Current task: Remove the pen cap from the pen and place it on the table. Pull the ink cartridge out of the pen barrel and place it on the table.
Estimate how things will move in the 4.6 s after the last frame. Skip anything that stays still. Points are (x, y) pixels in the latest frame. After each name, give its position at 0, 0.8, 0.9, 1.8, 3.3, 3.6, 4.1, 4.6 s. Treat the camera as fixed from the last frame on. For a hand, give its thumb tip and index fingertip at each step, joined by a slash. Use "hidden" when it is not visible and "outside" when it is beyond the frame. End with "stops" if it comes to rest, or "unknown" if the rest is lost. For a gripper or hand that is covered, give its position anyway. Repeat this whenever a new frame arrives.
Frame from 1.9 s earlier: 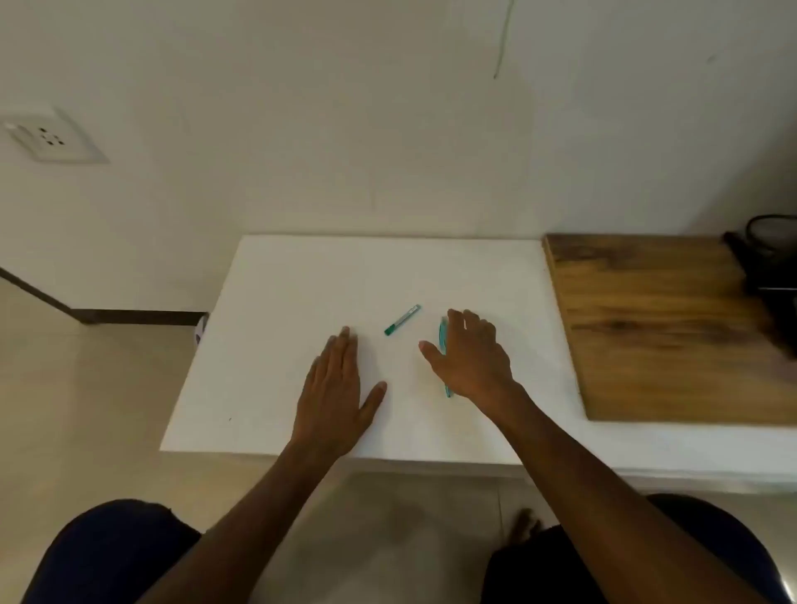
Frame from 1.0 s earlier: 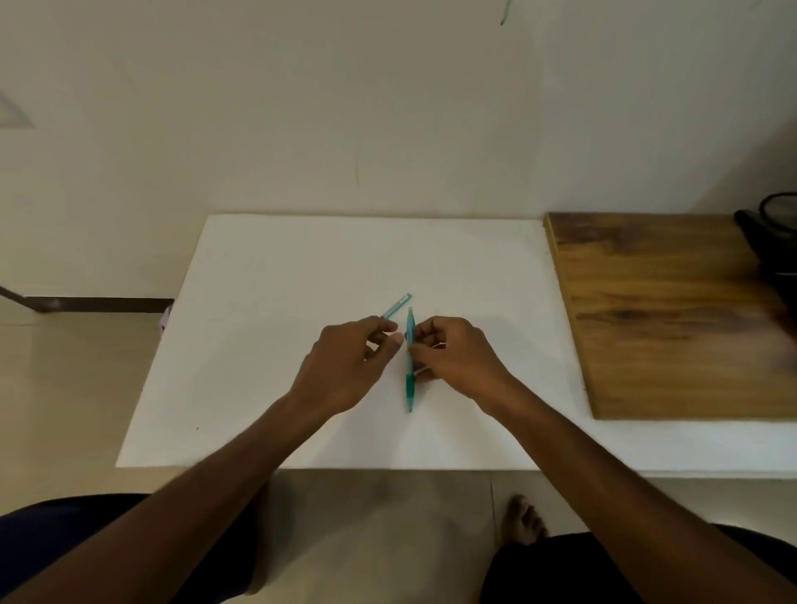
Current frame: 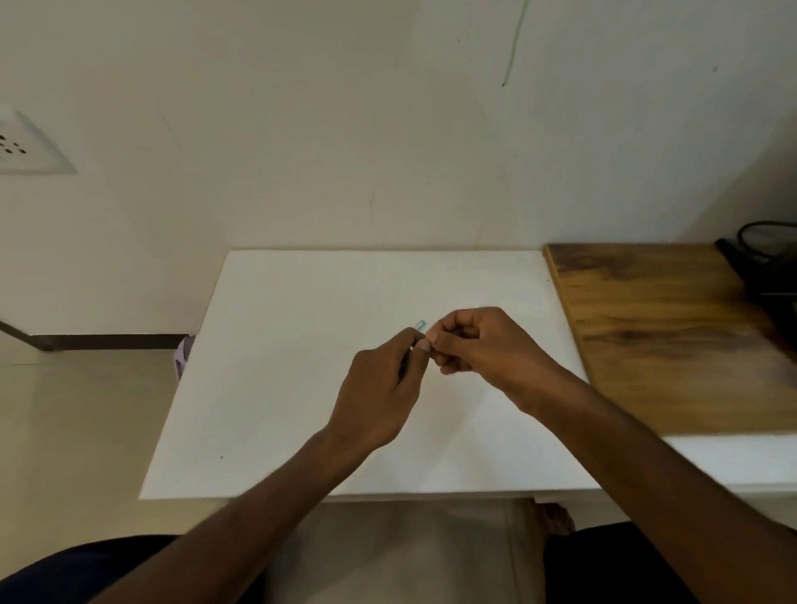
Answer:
teal mechanical pencil: (415, 352) (432, 360) (431, 361) (440, 364) (453, 416) stops
translucent teal lead case: (417, 328) (417, 328) (417, 328) (417, 328) (417, 328) (413, 339) (432, 338) (437, 341)
dark green lead case cap: (397, 348) (397, 348) (397, 348) (397, 348) (397, 348) (400, 355) (411, 349) (429, 339)
tiny pencil eraser: hidden (439, 353) (438, 354) (446, 358) hidden (469, 370) stops
left hand: (423, 342)/(425, 368) (430, 359)/(437, 361) (429, 358)/(431, 361) (439, 362)/(445, 360) (403, 355)/(389, 333) (399, 354)/(388, 351) (408, 357)/(401, 355) (421, 328)/(422, 334)
right hand: (431, 336)/(428, 342) (443, 381)/(460, 384) (444, 377)/(458, 380) (451, 355)/(447, 360) (443, 392)/(462, 400) (467, 335)/(487, 365) (435, 358)/(432, 327) (437, 340)/(425, 353)

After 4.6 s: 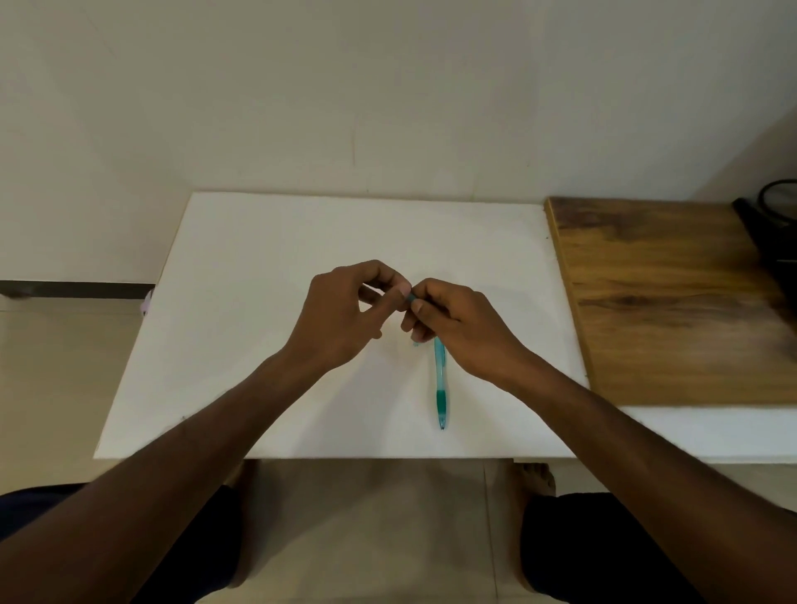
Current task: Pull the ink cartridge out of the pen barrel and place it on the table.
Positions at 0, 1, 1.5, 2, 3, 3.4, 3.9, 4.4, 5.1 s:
translucent teal lead case: (416, 300) (442, 311) (449, 299) (414, 314) (425, 320) (444, 292) (450, 290) (445, 296) (461, 290)
dark green lead case cap: (408, 298) (382, 326) (371, 338) stops
thin pencil lead: hidden hidden hidden hidden (385, 320) (404, 278) (408, 273) (404, 276) (380, 280)
left hand: (401, 285)/(402, 292) (373, 335)/(372, 334) (356, 255)/(363, 272) (292, 249)/(402, 238) (305, 250)/(411, 239) (360, 245)/(396, 261) (389, 266)/(392, 270) (384, 261)/(385, 266) (363, 252)/(364, 260)
right hand: (419, 299)/(405, 313) (436, 300)/(412, 299) (438, 287)/(430, 280) (390, 317)/(393, 307) (404, 322)/(408, 310) (423, 285)/(426, 276) (430, 283)/(433, 273) (426, 290)/(428, 283) (448, 274)/(445, 270)

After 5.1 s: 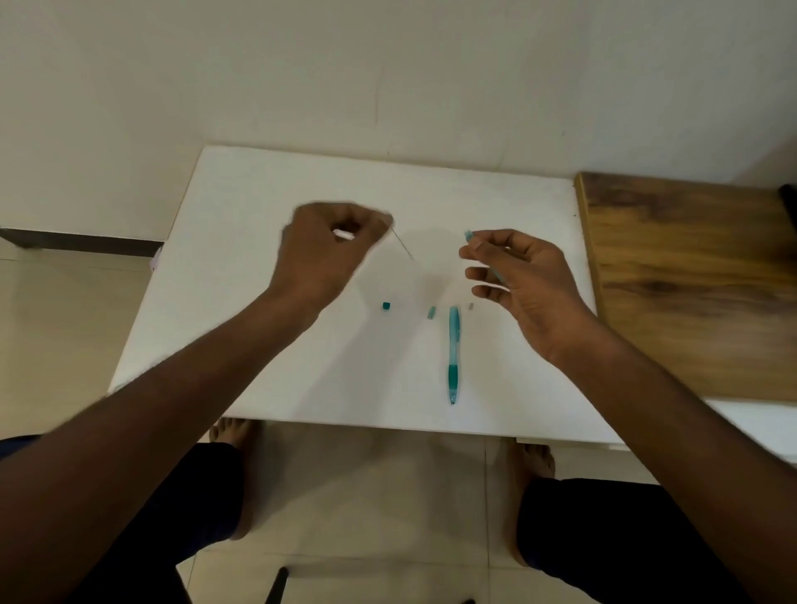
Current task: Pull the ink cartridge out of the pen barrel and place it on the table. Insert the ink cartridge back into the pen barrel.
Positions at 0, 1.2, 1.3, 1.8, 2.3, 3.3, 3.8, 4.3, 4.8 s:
teal mechanical pencil: (453, 355) (453, 355) (453, 355) (453, 355) (453, 355) (453, 354) (423, 311) (375, 301) (375, 301)
translucent teal lead case: (487, 259) (471, 249) (465, 254) (440, 272) (441, 280) (374, 304) hidden hidden hidden
dark green lead case cap: (386, 305) hidden hidden hidden (430, 277) hidden hidden hidden hidden
thin pencil lead: (402, 244) (421, 351) (421, 351) (421, 351) (421, 351) (421, 351) (419, 355) (417, 359) (423, 363)
left hand: (385, 214)/(385, 223) (390, 294)/(389, 294) (411, 266)/(407, 269) (421, 254)/(420, 257) (424, 271)/(423, 278) (381, 273)/(375, 272) (429, 278)/(429, 278) (399, 262)/(392, 264) (400, 261)/(392, 264)
right hand: (473, 243)/(470, 239) (468, 250)/(468, 247) (460, 258)/(462, 251) (434, 274)/(437, 268) (431, 285)/(437, 274) (438, 333)/(470, 336) (426, 289)/(434, 290) (425, 359)/(414, 344) (423, 415)/(421, 357)

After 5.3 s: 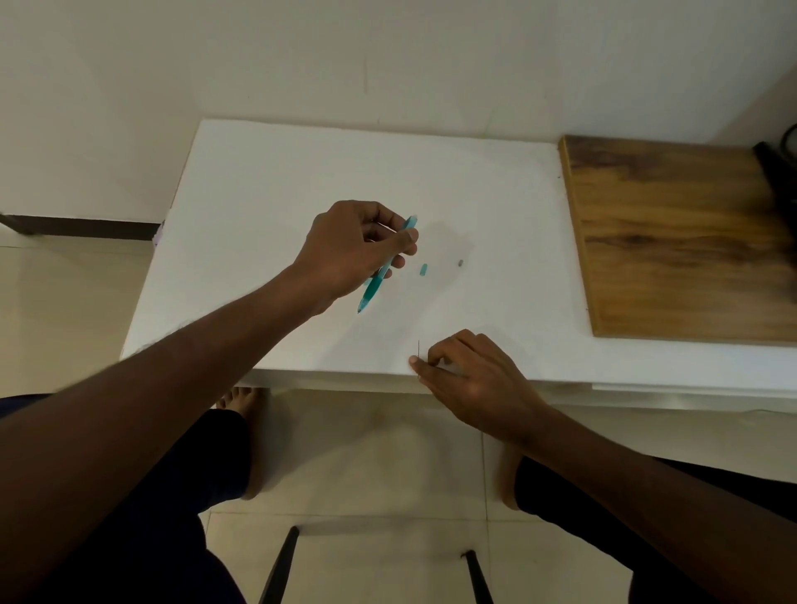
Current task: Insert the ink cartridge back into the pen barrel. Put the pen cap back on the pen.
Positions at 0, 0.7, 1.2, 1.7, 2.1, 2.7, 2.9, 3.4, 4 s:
teal mechanical pencil: (386, 265) (395, 275) (401, 263) (395, 264) (396, 262) (394, 243) (393, 237) (396, 223) (400, 209)
tiny pencil eraser: (460, 263) (460, 263) (460, 263) (460, 263) (460, 263) hidden hidden hidden (422, 202)
thin pencil lead: (418, 352) (434, 277) (447, 212) (445, 216) hidden hidden hidden hidden hidden
left hand: (413, 229)/(404, 233) (427, 247)/(424, 237) (430, 240)/(429, 232) (426, 242)/(427, 235) (424, 242)/(426, 235) (409, 210)/(413, 188) (408, 206)/(408, 176) (415, 226)/(417, 215) (406, 218)/(411, 206)
right hand: (431, 367)/(419, 348) (485, 242)/(481, 233) (464, 202)/(458, 203) (462, 205)/(455, 208) (445, 217)/(441, 219) (460, 262)/(463, 259) (461, 262)/(462, 263) (437, 197)/(432, 190) (432, 203)/(428, 202)

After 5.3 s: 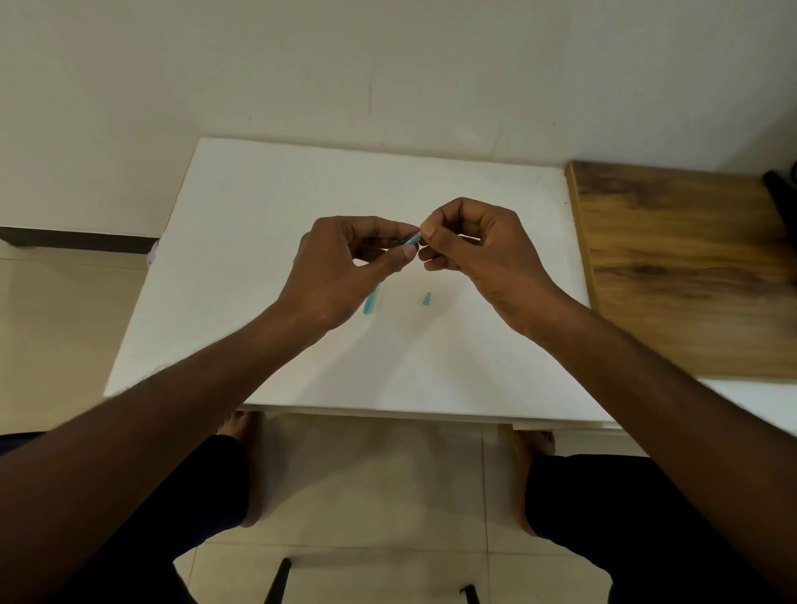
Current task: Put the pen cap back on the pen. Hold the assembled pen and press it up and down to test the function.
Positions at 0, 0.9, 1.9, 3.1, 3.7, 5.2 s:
teal mechanical pencil: (405, 244) (408, 243) (396, 228) (405, 238) (404, 239) (475, 221)
light teal pencil end cap: (427, 299) (427, 299) (427, 299) (443, 222) (430, 225) (512, 160)
tiny pencil eraser: (421, 233) hidden (413, 219) (421, 230) (421, 230) hidden
left hand: (407, 247)/(412, 234) (409, 248)/(412, 231) (399, 230)/(402, 218) (405, 242)/(402, 237) (406, 241)/(403, 236) (356, 275)/(354, 232)
right hand: (431, 231)/(427, 238) (427, 241)/(432, 247) (426, 254)/(427, 256) (445, 234)/(452, 234) (442, 222)/(436, 216) (513, 148)/(492, 213)

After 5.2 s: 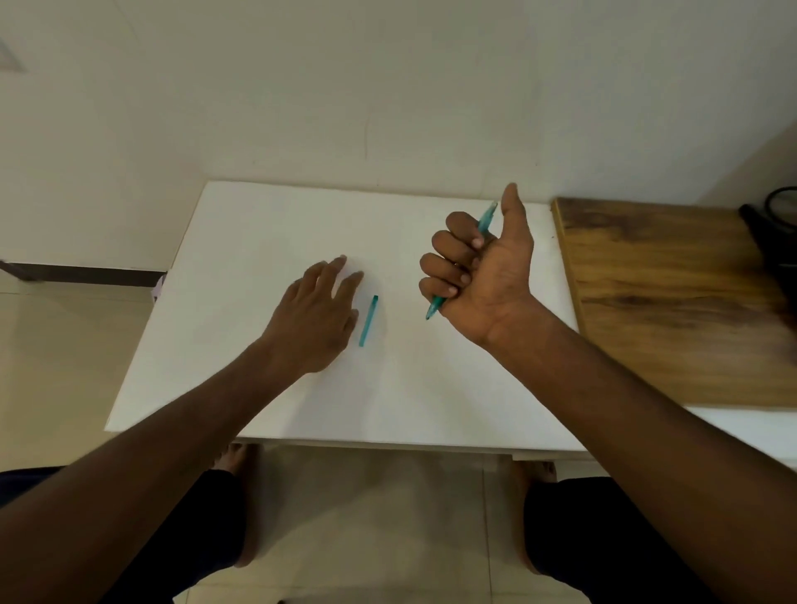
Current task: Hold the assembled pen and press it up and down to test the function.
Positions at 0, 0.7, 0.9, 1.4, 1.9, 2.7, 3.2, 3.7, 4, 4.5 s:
teal mechanical pencil: (462, 260) (460, 257) (455, 257) (449, 267) (456, 265) (447, 274) stops
light teal pencil end cap: (493, 205) (494, 204) (487, 199) (474, 212) hidden hidden hidden hidden hidden hidden
left hand: (352, 309)/(351, 268) (375, 318)/(359, 267) stops
right hand: (496, 193)/(477, 253) (486, 191)/(484, 249) (477, 185)/(476, 250) (460, 194)/(468, 260) (464, 199)/(476, 253) (456, 210)/(465, 261) (449, 207)/(466, 261) (449, 197)/(463, 260) (455, 195)/(467, 257) (446, 200)/(462, 256)

